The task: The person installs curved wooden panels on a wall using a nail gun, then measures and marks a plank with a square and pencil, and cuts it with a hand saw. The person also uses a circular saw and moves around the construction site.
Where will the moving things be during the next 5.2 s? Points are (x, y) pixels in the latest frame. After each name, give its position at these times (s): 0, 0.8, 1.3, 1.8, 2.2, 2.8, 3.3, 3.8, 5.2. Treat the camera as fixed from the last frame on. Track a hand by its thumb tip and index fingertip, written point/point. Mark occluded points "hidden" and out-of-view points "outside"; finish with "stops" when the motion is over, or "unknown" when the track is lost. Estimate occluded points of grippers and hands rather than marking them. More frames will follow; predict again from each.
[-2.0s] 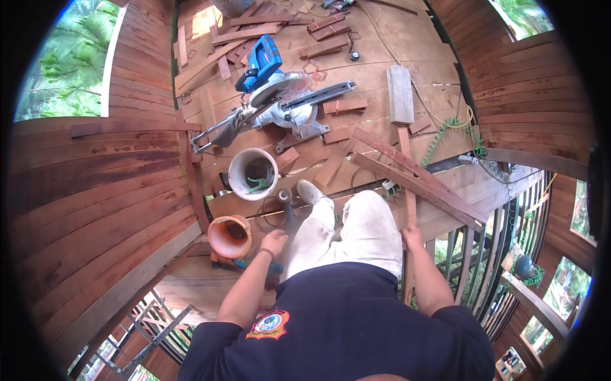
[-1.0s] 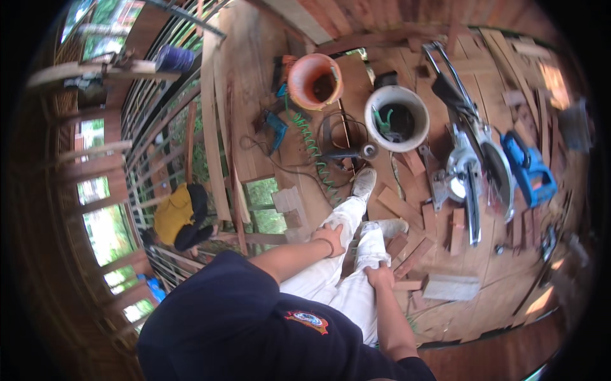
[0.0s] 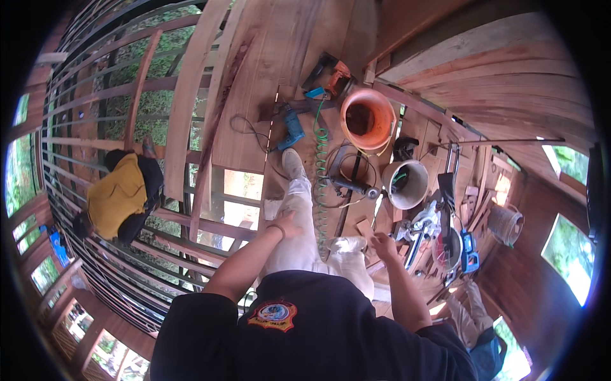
small reddish wood block bundle: (398, 212) (398, 212) (398, 212) (398, 212) (398, 212) (393, 208) (378, 230) (347, 227) (325, 222)
left hand: (302, 229)/(290, 207) (298, 228)/(285, 206) (304, 227)/(303, 211) (521, 324)/(533, 317) (491, 256)/(503, 248) (294, 247)/(294, 235) (304, 236)/(299, 223) (344, 225)/(338, 221) (325, 206)/(327, 210)
right hand: (373, 237)/(376, 234) (326, 261)/(341, 253) (321, 264)/(330, 255) (326, 252)/(336, 252) (333, 245)/(336, 243) (386, 210)/(393, 206) (368, 229)/(364, 228) (331, 236)/(332, 223) (323, 233)/(318, 231)

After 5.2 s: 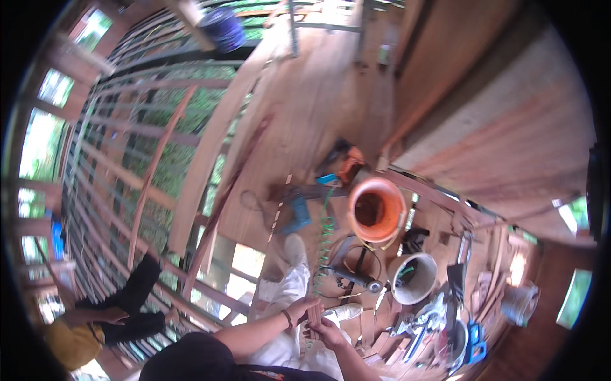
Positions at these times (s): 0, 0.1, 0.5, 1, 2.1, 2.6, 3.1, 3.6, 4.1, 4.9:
small reddish wood block bundle: (314, 314) (314, 317) (304, 316) (298, 317) (349, 334) (389, 321) stops
left hand: (318, 298)/(320, 302) (317, 296)/(319, 298) (308, 292)/(306, 293) (303, 297)/(303, 294) (278, 314)/(278, 291) (272, 306)/(274, 284) (281, 306)/(285, 288) (263, 292)/(262, 279) (217, 281)/(216, 277) (249, 75)/(250, 79)
right hand: (311, 324)/(308, 320) (314, 320)/(308, 316) (304, 315)/(300, 317) (296, 315)/(292, 317) (346, 337)/(345, 341) (379, 336)/(377, 335) (292, 362)/(287, 362) (391, 327)/(391, 324) (374, 249)/(376, 250) (361, 138)/(360, 144)

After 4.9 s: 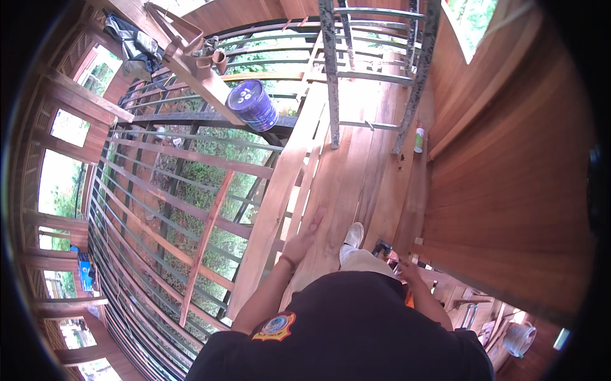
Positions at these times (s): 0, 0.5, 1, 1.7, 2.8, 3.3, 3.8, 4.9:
left hand: (315, 238)/(313, 232) (270, 199)/(270, 198) (346, 91)/(351, 91) (404, 177)/(404, 176) (417, 232)/(414, 232) (415, 205)/(416, 206) (418, 218)/(415, 218) (396, 261)/(395, 263)
right hand: (399, 267)/(398, 268) (389, 262)/(386, 262) (315, 231)/(313, 232) (309, 229)/(309, 226) (330, 177)/(334, 179) (326, 196)/(327, 193) (318, 196)/(320, 193) (346, 160)/(349, 160)

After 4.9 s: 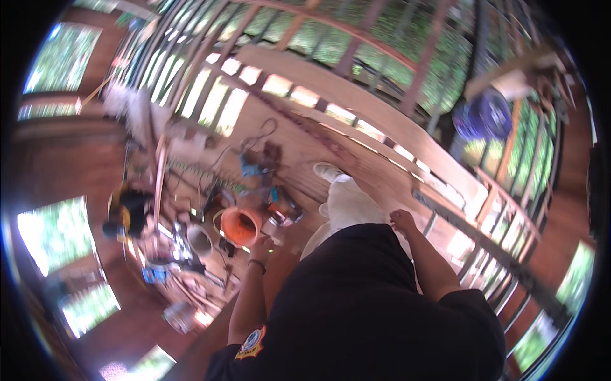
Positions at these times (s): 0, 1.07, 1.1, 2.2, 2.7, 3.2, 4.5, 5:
steel try square with teal handle: (268, 196) (268, 196) (268, 196) (261, 192) (264, 194) (284, 190) (309, 222) (357, 191)
left hand: (270, 240)/(270, 237) (325, 223)/(324, 227) (326, 218)/(324, 223) (285, 188)/(280, 192) (281, 176)/(283, 186) (296, 178)/(311, 178) (330, 246)/(326, 244) (351, 220)/(345, 221)
right hand: (390, 215)/(389, 216) (303, 155)/(305, 153) (300, 155)/(302, 154) (295, 145)/(292, 145) (302, 140)/(299, 138) (246, 207)/(246, 207) (383, 187)/(384, 187) (409, 228)/(408, 228)

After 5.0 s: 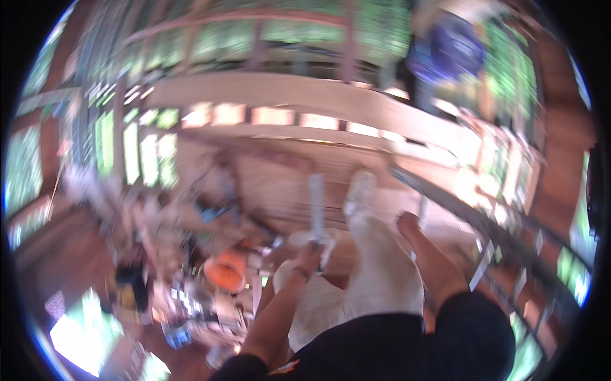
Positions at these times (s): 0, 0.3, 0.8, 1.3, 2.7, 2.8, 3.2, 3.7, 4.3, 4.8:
steel try square with teal handle: (317, 211) (319, 180) (278, 121) (286, 123) (277, 130) (275, 129) (271, 128) (289, 100) (394, 136) (404, 133)
long dark reddish mottled plank: (253, 150) (253, 150) (218, 137) (240, 94) (244, 84) stops
long narrow pale plank: (305, 135) (305, 135) (305, 135) (305, 135) (278, 121) (277, 122) (273, 125) (295, 122) (328, 130) (328, 130)
left hand: (322, 246)/(317, 247) (334, 214)/(327, 216) (296, 154)/(290, 152) (313, 140)/(309, 134) (300, 144)/(295, 140) (299, 142)/(293, 139) (293, 144)/(288, 142) (277, 124)/(276, 130) (371, 142)/(374, 132) (379, 142)/(388, 130)
right hand: (397, 221)/(397, 220) (381, 184)/(384, 178) (299, 171)/(296, 158) (311, 112)/(302, 92) (323, 133)/(320, 124) (323, 135)/(319, 125) (317, 138)/(315, 128) (283, 129)/(284, 123) (416, 150)/(417, 147) (409, 148)/(413, 148)

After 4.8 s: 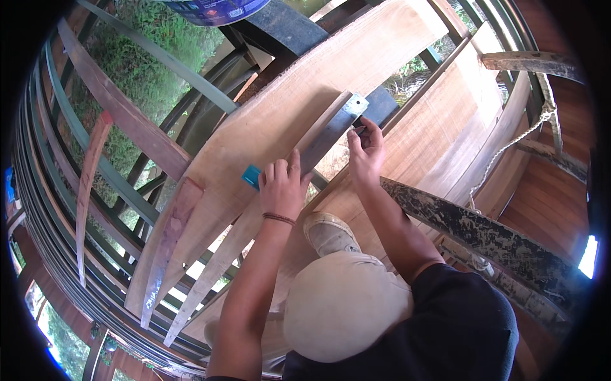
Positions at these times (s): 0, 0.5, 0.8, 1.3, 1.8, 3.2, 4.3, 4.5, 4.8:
steel try square with teal handle: (315, 148) (315, 150) (317, 151) (316, 154) (315, 154) (312, 154) (310, 152) (313, 154) (266, 146)
short dark pencil: (361, 130) (357, 128) (360, 127) (346, 136) (341, 142) (331, 149) (307, 161) (341, 147) (321, 199)
left hand: (307, 178)/(296, 152) (307, 181)/(301, 156) (310, 180)/(308, 158) (308, 179)/(309, 157) (309, 178)/(308, 158) (300, 190)/(300, 171) (301, 186)/(302, 171) (298, 184)/(295, 166) (298, 179)/(282, 170)
right hand: (353, 129)/(359, 118) (345, 125)/(364, 112) (350, 127)/(365, 114) (340, 140)/(338, 132) (333, 144)/(333, 137) (326, 153)/(324, 147) (307, 163)/(301, 157) (331, 157)/(328, 150) (317, 199)/(313, 192)

